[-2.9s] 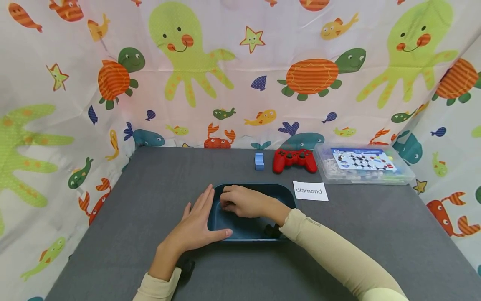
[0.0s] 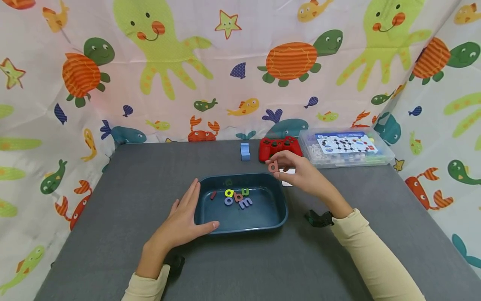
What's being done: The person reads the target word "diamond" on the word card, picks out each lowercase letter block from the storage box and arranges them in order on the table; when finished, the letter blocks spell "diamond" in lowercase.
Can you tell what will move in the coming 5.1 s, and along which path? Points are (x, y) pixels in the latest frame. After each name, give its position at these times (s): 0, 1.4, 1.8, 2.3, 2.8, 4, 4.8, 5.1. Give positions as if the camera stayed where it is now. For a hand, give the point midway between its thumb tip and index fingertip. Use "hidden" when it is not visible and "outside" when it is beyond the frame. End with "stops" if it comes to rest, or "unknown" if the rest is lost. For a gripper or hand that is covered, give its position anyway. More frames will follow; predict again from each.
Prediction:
red letter d block: (273, 167) (299, 196) stops
right hand: (273, 169) (300, 196) (300, 198) (300, 198) (298, 172) (236, 152) (219, 176) (217, 185)

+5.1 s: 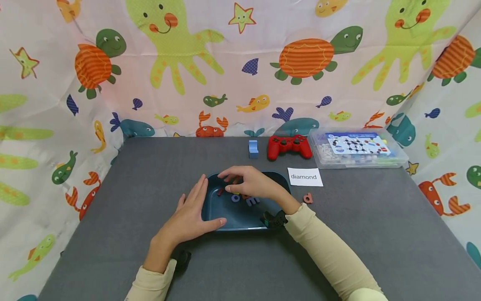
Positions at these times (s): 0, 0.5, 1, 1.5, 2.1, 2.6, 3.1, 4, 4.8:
red letter i block: (220, 192) (220, 192) hidden hidden (216, 196) (221, 188) (235, 179) (275, 178) (302, 183)
right hand: (225, 182) (220, 192) (224, 198) (223, 200) (219, 197) (223, 187) (238, 180) (276, 173) (303, 180)

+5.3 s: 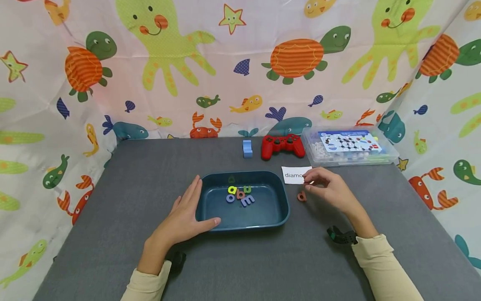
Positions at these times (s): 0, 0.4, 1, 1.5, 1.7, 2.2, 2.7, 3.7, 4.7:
red letter i block: (304, 185) (309, 189) (308, 195) stops
right hand: (306, 184) (311, 190) (311, 198) (309, 196) (308, 195) (307, 194) (312, 184) (285, 137) (226, 168)

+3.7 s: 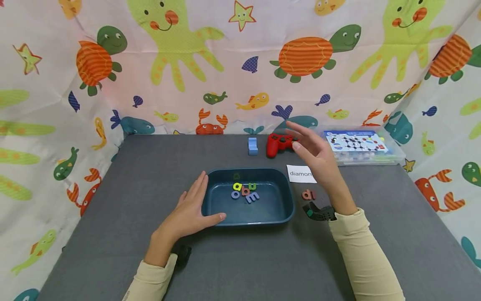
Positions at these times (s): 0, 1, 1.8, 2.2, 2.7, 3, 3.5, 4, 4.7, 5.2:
yellow letter a block: (237, 186) (237, 186) hidden hidden (229, 188) (230, 188) (228, 190) (226, 191) (239, 179) (262, 177)
right hand: (292, 135) (232, 164) (230, 183) (226, 186) (227, 186) (228, 189) (227, 192) (226, 190) (237, 181) (261, 180)

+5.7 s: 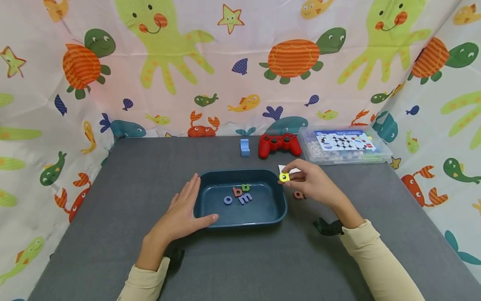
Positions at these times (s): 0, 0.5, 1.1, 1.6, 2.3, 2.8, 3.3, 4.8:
yellow letter a block: (284, 177) (303, 180) (312, 189) stops
right hand: (285, 179) (303, 182) (313, 191) (313, 195) (313, 195) (313, 194) (317, 168) (245, 146)

